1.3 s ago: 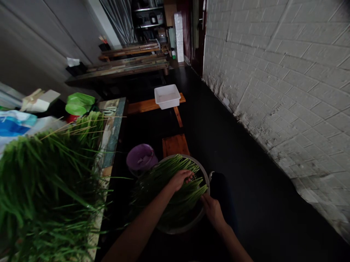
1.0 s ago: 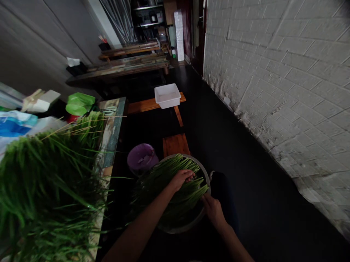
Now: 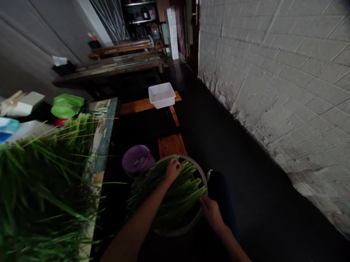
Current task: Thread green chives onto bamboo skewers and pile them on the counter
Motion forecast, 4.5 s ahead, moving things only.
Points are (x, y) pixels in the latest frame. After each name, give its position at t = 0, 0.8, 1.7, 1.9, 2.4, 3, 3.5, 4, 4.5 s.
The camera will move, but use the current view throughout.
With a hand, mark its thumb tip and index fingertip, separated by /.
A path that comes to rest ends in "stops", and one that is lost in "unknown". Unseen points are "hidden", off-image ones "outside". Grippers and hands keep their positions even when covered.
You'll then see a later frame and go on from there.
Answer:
skewered bunch of green chives: (182, 199) (180, 200) (180, 199) (179, 198) (178, 195) (175, 195) (178, 186) (178, 205) (181, 201)
thin bamboo skewer: (200, 191) (197, 188) (197, 187) (197, 187) (198, 186) (197, 187) (206, 168) (204, 193) (206, 193)
left hand: (182, 166)/(180, 167) (190, 173)/(190, 174) (192, 179)/(191, 180) (192, 179)/(193, 181) unknown
right hand: (200, 196)/(199, 205) (199, 196)/(199, 205) (199, 194)/(199, 202) (200, 193)/(198, 200) (201, 193)/(198, 198) (199, 191)/(197, 198) (210, 180)/(206, 184) (206, 203)/(204, 211) (206, 202)/(204, 209)

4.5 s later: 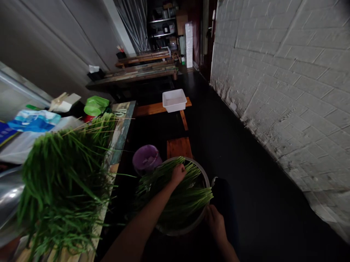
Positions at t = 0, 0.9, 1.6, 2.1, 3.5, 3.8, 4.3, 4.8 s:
skewered bunch of green chives: (183, 202) (181, 202) (182, 200) (182, 201) (172, 196) (171, 192) (180, 185) (179, 196)
thin bamboo skewer: (208, 198) (200, 189) (203, 190) (200, 189) (196, 188) (198, 170) (217, 161) (207, 190)
left hand: (187, 170)/(185, 171) (192, 172)/(194, 175) (184, 167)/(185, 168) (192, 172)/(194, 174) (186, 192)/(192, 184) (164, 192)/(182, 186) (172, 224)/(183, 216) unknown
right hand: (207, 207)/(205, 214) (203, 202)/(199, 203) (205, 198)/(201, 204) (203, 202)/(200, 205) (200, 195)/(200, 205) (203, 175)/(200, 182) (219, 164)/(214, 168) (210, 194)/(207, 199)

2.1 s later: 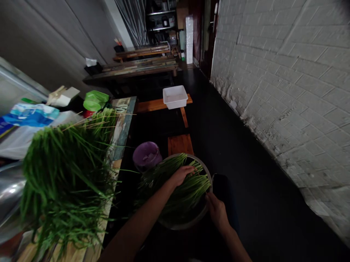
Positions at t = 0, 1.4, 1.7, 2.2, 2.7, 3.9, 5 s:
skewered bunch of green chives: (185, 196) (177, 190) (179, 183) (189, 175) (184, 188) (189, 195) (188, 196)
thin bamboo skewer: (203, 185) (200, 183) (205, 165) (224, 156) (210, 186) (209, 186) (207, 186)
left hand: (195, 168)/(196, 170) (191, 187)/(196, 180) (171, 187)/(188, 182) (180, 218)/(189, 210) unknown
right hand: (207, 197)/(203, 200) (205, 190)/(205, 199) (210, 170)/(206, 178) (227, 159)/(221, 163) (214, 189)/(211, 194) (210, 196)/(207, 200) (209, 195)/(205, 198)

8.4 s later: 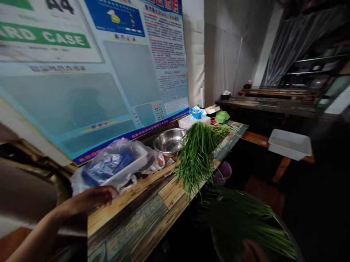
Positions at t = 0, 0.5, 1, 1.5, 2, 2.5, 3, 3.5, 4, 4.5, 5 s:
thin bamboo skewer: hidden (217, 255) outside outside outside outside outside outside outside outside outside
bunch of loose green chives: (243, 218) (243, 218) (237, 219) (233, 220) (234, 223) (235, 225) (229, 230) (236, 213) (235, 217) (236, 218) (235, 215)
left hand: (114, 196)/(118, 200) (210, 238)/(214, 249) unknown

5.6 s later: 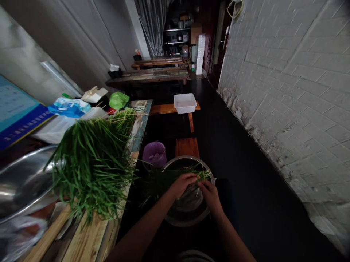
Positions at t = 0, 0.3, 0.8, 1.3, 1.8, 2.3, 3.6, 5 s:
thin bamboo skewer: (199, 182) (204, 185) (203, 185) (202, 187) (206, 193) (210, 194) (207, 189) (207, 193)
left hand: (198, 179)/(200, 179) (199, 178)/(197, 175) (197, 175)/(198, 175) (198, 177)/(199, 180) (198, 177)/(200, 179) (202, 175)/(202, 175) (202, 178)/(203, 180) (204, 184)/(204, 187)
right hand: (199, 182)/(197, 186) (209, 185)/(204, 187) (208, 198)/(202, 192) (207, 200)/(202, 196) (208, 198)/(205, 205) (211, 201)/(209, 207) (208, 196)/(206, 202) (207, 195)/(204, 200)

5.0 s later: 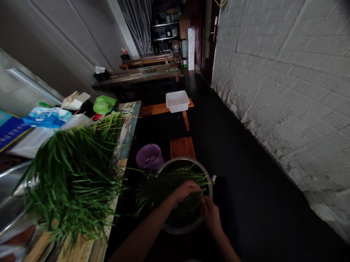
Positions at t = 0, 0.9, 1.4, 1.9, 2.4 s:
thin bamboo skewer: (202, 196) (198, 189) (198, 188) (199, 188) (209, 187)
left hand: (199, 186)/(200, 189) (194, 176)/(194, 179) (193, 176)/(193, 178) (195, 179)/(195, 180) (200, 186)/(202, 187)
right hand: (202, 199)/(200, 204) (201, 198)/(198, 202) (201, 197)/(198, 202) (201, 197)/(199, 203) (211, 189)/(209, 188)

